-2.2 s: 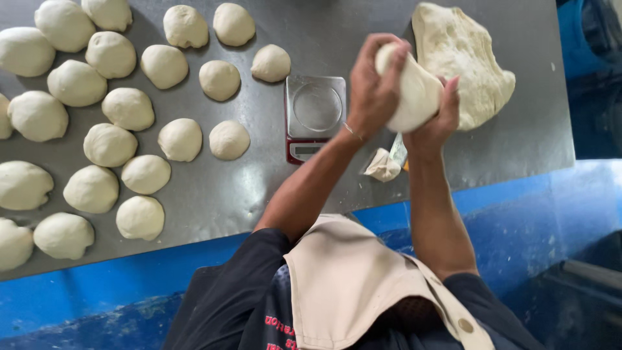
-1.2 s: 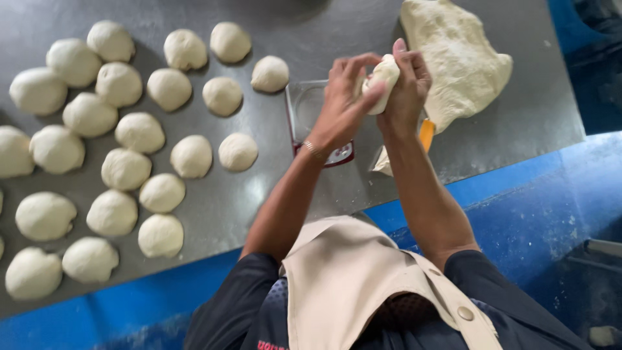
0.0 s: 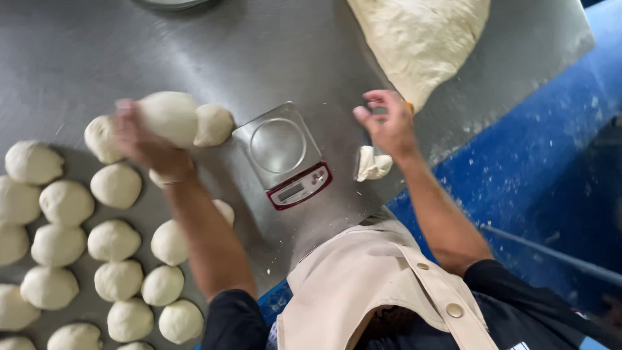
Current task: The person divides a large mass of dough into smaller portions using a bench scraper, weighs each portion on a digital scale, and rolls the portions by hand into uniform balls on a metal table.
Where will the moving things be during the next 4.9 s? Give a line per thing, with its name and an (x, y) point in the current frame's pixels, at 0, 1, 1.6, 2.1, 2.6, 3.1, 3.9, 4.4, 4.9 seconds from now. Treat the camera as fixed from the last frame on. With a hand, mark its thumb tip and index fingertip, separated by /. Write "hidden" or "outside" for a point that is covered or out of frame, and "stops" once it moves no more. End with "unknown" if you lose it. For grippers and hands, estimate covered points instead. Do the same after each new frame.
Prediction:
round dough ball: (168, 118) (270, 59) stops
lumpy dough portion: (372, 164) (317, 107) (336, 117) stops
orange-handled bench scraper: hidden (484, 88) (465, 79) (429, 87) (431, 9) outside outside (454, 116) (427, 137)
large dough mass: (424, 39) (424, 39) (424, 39) outside outside stops
long dough strip: hidden hidden hidden (376, 70) (394, 46) (397, 36) (375, 61) (382, 79) (380, 69)
left hand: (139, 107)/(149, 109) (304, 109)/(281, 106) (427, 105)/(399, 94) (368, 92)/(365, 80) (392, 95)/(377, 78) (370, 104)/(365, 94) (385, 153)/(377, 139) (376, 193)/(361, 179) (369, 187)/(347, 180)
right hand: (357, 112)/(367, 97) (474, 103)/(488, 91) (462, 96)/(476, 75) (428, 101)/(445, 75) (429, 39)/(443, 12) outside outside (449, 108)/(461, 78) unknown

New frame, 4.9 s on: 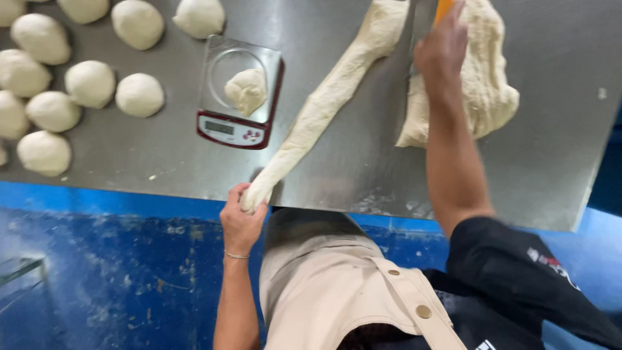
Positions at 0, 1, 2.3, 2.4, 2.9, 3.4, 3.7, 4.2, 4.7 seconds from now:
orange-handled bench scraper: (331, 172) (252, 176) (312, 215) (304, 209) (243, 162) (282, 211) (293, 216) (271, 182) (308, 214)
long dough strip: (328, 95) (323, 125) (280, 123) (286, 124) (292, 116) (249, 138) (250, 141) (277, 135) (277, 135)
left hand: (264, 194)/(247, 177) (266, 183)/(263, 175) (245, 167)/(244, 156) (253, 166)/(250, 160) (249, 169)/(244, 167) (227, 133)/(219, 129) (216, 134)/(214, 129) (243, 172)/(243, 164) (278, 114)/(262, 93)

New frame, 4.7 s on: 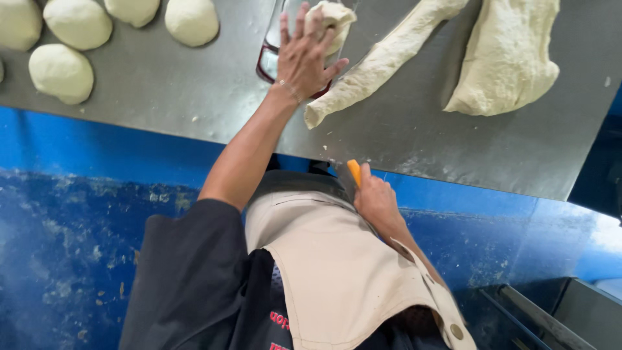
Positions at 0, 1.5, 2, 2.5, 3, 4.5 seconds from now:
orange-handled bench scraper: (349, 176) (363, 137) (334, 62) (402, 154) (457, 146) (457, 146)
small dough scrap: hidden (298, 79) (327, 73) (225, 124) (330, 167) (336, 164)
left hand: (338, 62)/(330, 34) (316, 68)/(298, 76) (328, 71)/(323, 63) (226, 120)/(230, 111) (345, 168)/(344, 172) (343, 161)/(340, 175)
right hand: (359, 189)/(366, 176) (368, 145)/(381, 129) (353, 80)/(350, 57) (401, 156)/(416, 142) (340, 184)/(344, 158) (351, 172)/(345, 153)

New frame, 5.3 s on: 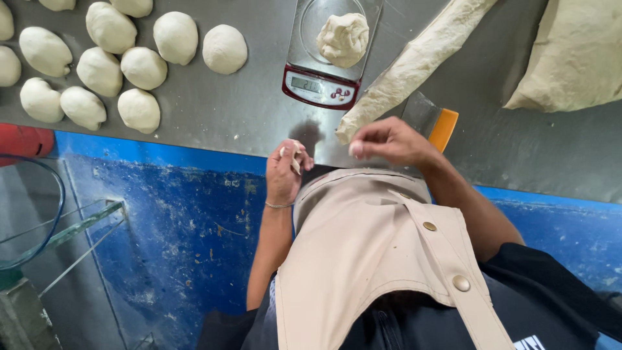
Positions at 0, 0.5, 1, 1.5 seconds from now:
small dough scrap: (293, 159) (313, 148) (327, 159) (288, 145)
left hand: (292, 144)/(303, 150) (318, 142)/(326, 132) (337, 154)/(348, 156) (296, 137)/(297, 137)
right hand: (355, 146)/(351, 147) (336, 88)/(345, 43) (345, 155)/(340, 149) (349, 51)/(345, 29)

